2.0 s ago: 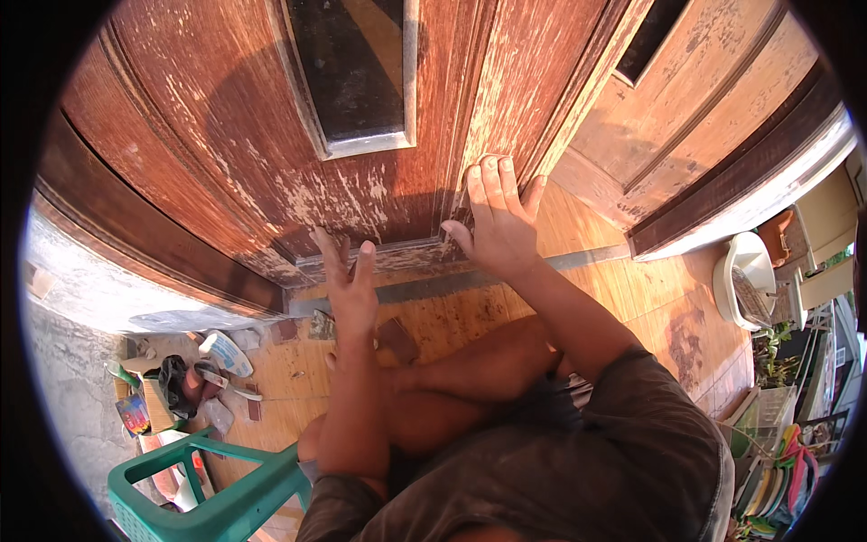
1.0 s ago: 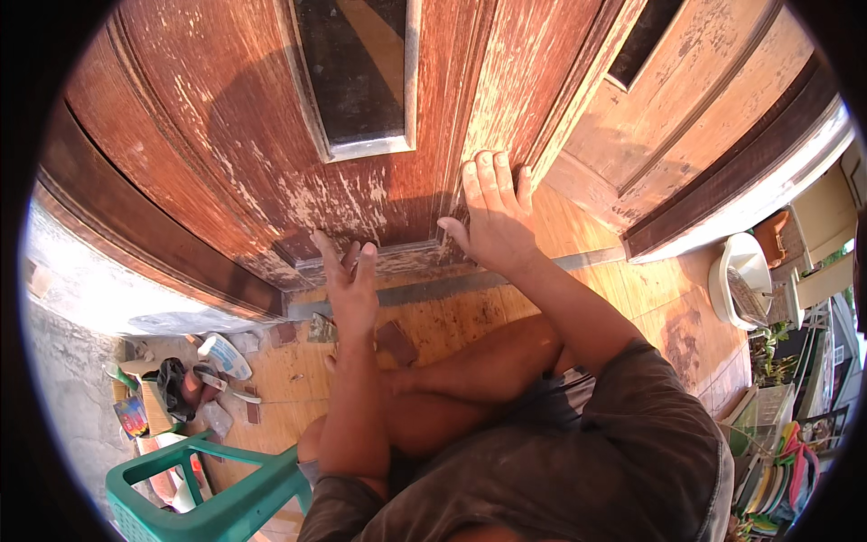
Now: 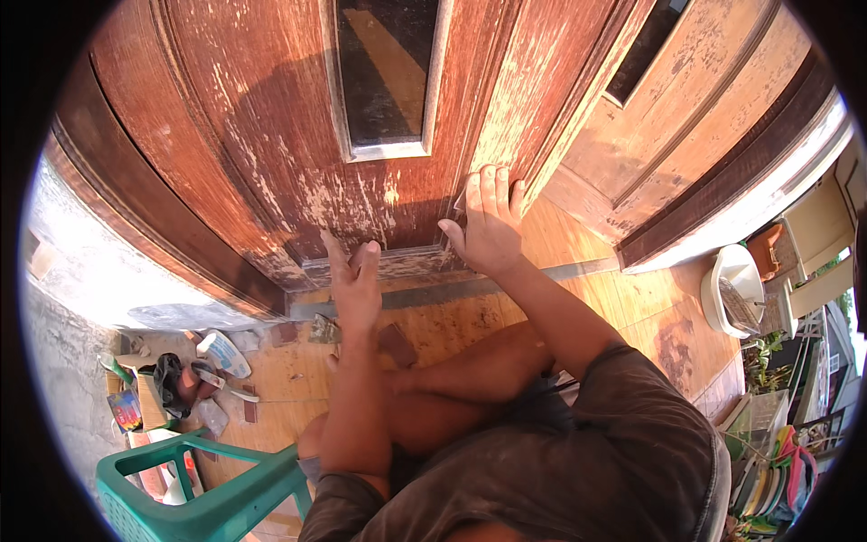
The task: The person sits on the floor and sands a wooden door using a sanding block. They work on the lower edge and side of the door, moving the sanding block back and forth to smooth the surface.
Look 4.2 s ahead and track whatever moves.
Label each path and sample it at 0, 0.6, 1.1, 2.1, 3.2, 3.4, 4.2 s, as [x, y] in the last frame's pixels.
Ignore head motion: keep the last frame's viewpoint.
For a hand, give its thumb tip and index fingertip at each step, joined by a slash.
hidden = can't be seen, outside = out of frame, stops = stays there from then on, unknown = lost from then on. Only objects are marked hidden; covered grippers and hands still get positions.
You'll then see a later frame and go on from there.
piece of sandpaper: [481, 190] [485, 148] [490, 163] [549, 71] [533, 102] [565, 58] [503, 180]
right hand: [432, 222]/[471, 166] [433, 185]/[481, 122] [433, 196]/[490, 139] [444, 113]/[545, 56] [431, 134]/[525, 82] [453, 88]/[559, 48] [423, 200]/[493, 164]

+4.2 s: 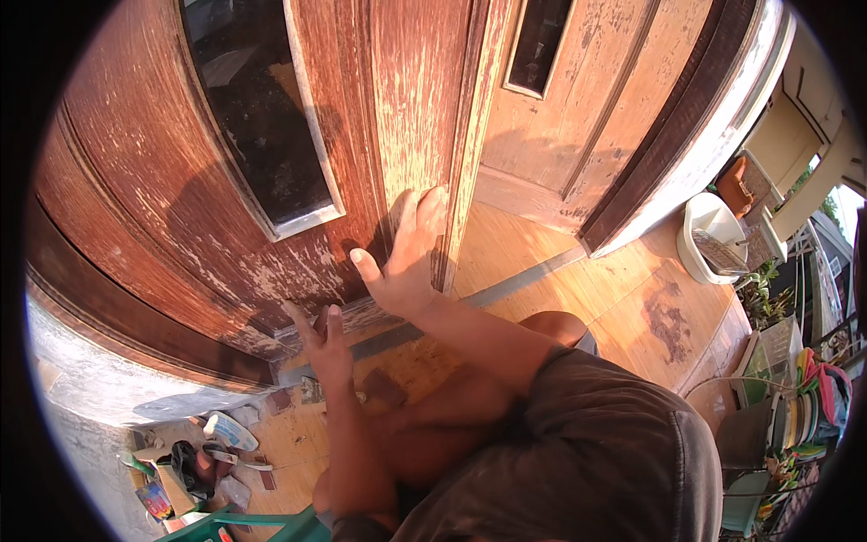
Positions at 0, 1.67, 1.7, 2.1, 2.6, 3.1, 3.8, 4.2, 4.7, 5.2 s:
piece of sandpaper: [429, 213] [440, 109] [435, 145] [442, 67] [448, 63] [442, 105] [449, 99] [448, 99] [440, 138] [437, 168]
right hand: [358, 253]/[415, 200] [348, 189]/[423, 111] [355, 210]/[426, 135] [346, 157]/[420, 77] [344, 152]/[424, 65] [348, 187]/[406, 101] [366, 183]/[430, 107] [361, 182]/[420, 99] [356, 218]/[421, 137] [360, 242]/[417, 166]

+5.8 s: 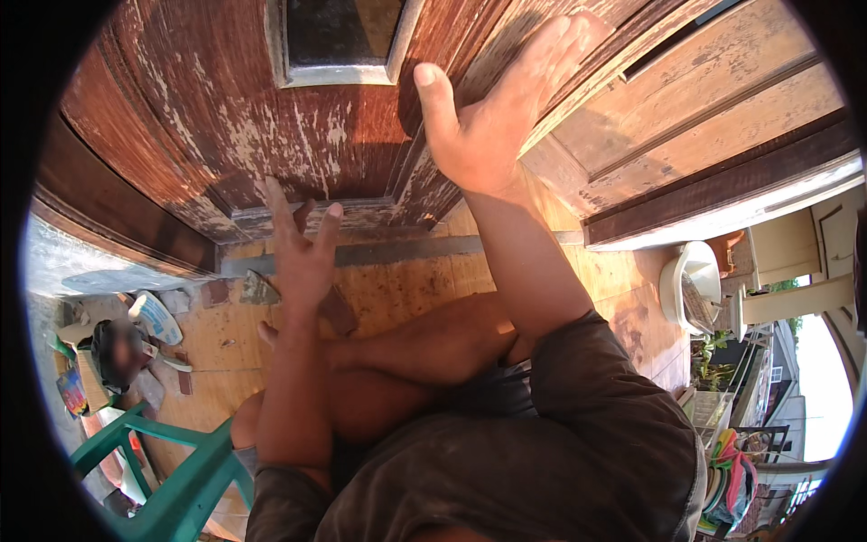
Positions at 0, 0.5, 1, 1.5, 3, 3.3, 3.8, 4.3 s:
piece of sandpaper: [576, 41] [557, 59] [514, 109] [458, 154] [467, 131] [450, 149] [488, 90] [435, 159]
right hand: [420, 83]/[544, 36] [408, 112]/[532, 59] [385, 153]/[487, 93] [363, 200]/[429, 140] [368, 182]/[429, 132] [354, 189]/[429, 133] [361, 176]/[443, 109] [350, 201]/[418, 139]

